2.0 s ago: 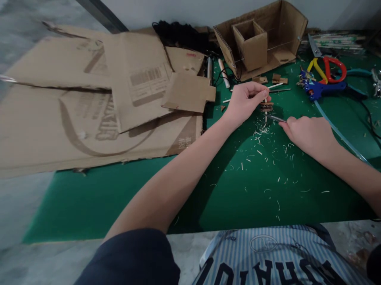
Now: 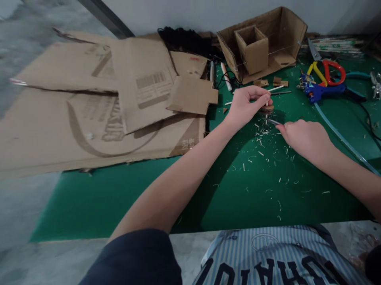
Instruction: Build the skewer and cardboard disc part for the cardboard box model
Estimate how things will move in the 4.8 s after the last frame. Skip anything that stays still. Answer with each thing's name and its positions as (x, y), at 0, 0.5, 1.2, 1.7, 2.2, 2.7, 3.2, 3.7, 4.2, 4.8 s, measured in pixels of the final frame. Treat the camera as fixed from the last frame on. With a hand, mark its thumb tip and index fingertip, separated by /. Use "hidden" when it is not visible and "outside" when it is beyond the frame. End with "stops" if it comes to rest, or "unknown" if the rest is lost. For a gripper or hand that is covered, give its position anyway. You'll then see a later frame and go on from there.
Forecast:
right hand: (280, 127)/(292, 137) (285, 131)/(299, 142) (283, 123)/(294, 129) (281, 129)/(294, 138) (282, 124)/(294, 130) (281, 126)/(293, 133) (281, 128)/(296, 135) (283, 125)/(295, 133) (284, 130)/(297, 138) (282, 124)/(295, 131)

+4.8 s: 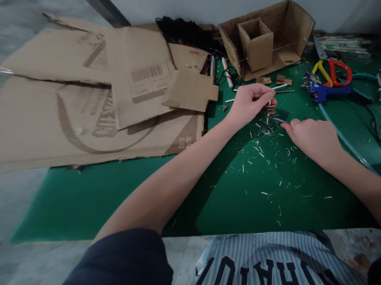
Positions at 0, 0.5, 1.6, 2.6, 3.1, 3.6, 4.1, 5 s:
slim metal craft knife: (280, 121) (279, 127) (280, 122) (281, 131) (282, 119) (280, 117) (279, 124) (280, 125)
right hand: (285, 125)/(297, 133) (286, 131)/(298, 139) (286, 125)/(298, 134) (287, 136)/(298, 151) (289, 122)/(302, 128) (285, 121)/(295, 126) (285, 128)/(297, 136) (285, 128)/(298, 136)

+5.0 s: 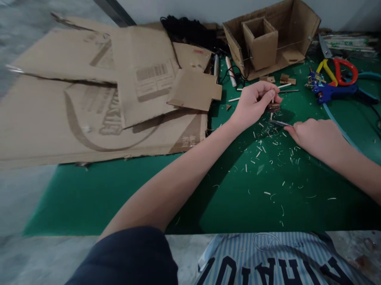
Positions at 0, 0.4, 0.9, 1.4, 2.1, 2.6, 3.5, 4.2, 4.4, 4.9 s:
short skewer with stacked cardboard discs: (273, 107) (272, 106) (273, 107) (272, 106) (272, 107) (272, 107) (274, 108) (267, 95) (271, 103) (272, 104)
slim metal craft knife: (283, 124) (286, 121) (282, 125) (285, 123) (279, 123) (280, 122) (286, 128) (286, 117) (287, 111) (285, 115)
left hand: (277, 87)/(278, 93) (276, 87)/(277, 93) (278, 89)/(278, 95) (275, 89)/(276, 92) (279, 88)/(276, 93) (275, 88)/(276, 92) (278, 94)/(280, 96) (266, 81)/(269, 80) (272, 92)/(275, 94) (270, 91)/(273, 97)
right hand: (288, 128)/(301, 135) (290, 125)/(304, 131) (288, 128)/(300, 136) (290, 126)/(304, 134) (284, 127)/(295, 137) (286, 124)/(297, 132) (293, 132)/(303, 140) (288, 119)/(295, 125) (292, 112)/(299, 115) (289, 115)/(300, 123)

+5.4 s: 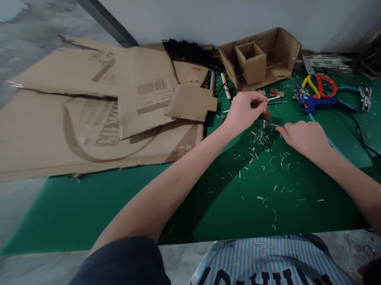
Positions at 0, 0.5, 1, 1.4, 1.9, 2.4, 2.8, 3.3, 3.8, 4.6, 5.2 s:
slim metal craft knife: (275, 126) (274, 130) (275, 124) (273, 123) (273, 130) (273, 124) (274, 125) (277, 134) (275, 129) (273, 126) (273, 132)
right hand: (278, 127)/(290, 134) (277, 133)/(290, 144) (279, 126)/(293, 133) (276, 125)/(288, 133) (276, 132)/(287, 142) (277, 127)/(289, 135) (277, 128)/(290, 137) (281, 137)/(295, 151) (280, 131)/(293, 141) (277, 129)/(289, 136) (277, 135)/(288, 146)

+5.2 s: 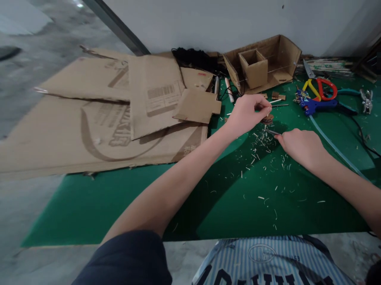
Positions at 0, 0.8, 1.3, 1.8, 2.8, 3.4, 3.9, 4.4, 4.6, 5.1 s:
short skewer with stacked cardboard discs: (268, 119) (265, 117) (267, 118) (267, 118) (268, 117) (283, 115) stops
slim metal craft knife: (274, 134) (275, 126) (275, 132) (274, 129) (278, 132) (282, 132) (275, 134) (281, 125) (280, 125) (297, 109)
short pale wooden stick: hidden hidden hidden hidden hidden (253, 104) (248, 104) (219, 89) (203, 80) (224, 88)
left hand: (269, 109)/(270, 112) (263, 107)/(266, 110) (266, 108)/(268, 111) (266, 108)/(268, 111) (267, 106)/(270, 109) (247, 101)/(254, 100) (236, 101)/(241, 104) unknown
right hand: (279, 136)/(289, 147) (278, 128)/(291, 134) (277, 136)/(290, 148) (278, 131)/(291, 139) (280, 137)/(293, 149) (285, 133)/(296, 139) (275, 136)/(286, 140) (281, 129)/(287, 134) (283, 129)/(287, 134) (294, 115)/(290, 120)

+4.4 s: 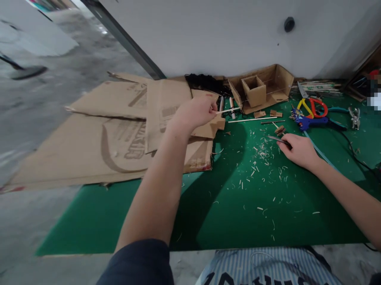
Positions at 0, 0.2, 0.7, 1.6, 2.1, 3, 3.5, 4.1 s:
short skewer with stacked cardboard discs: (279, 130) (279, 130) (279, 130) (253, 128) (258, 131) (259, 133) stops
slim metal craft knife: (278, 140) (277, 140) (291, 126) (279, 129) (273, 138) (270, 138) (269, 139) (268, 144)
short pale wooden stick: (224, 109) (210, 103) (228, 109) stops
right hand: (278, 143)/(284, 148) (280, 143)/(284, 148) (289, 132)/(286, 135) (286, 136)/(278, 129) (283, 142)/(273, 138) (282, 144)/(271, 139) (279, 146)/(269, 140) (277, 147)/(270, 142)

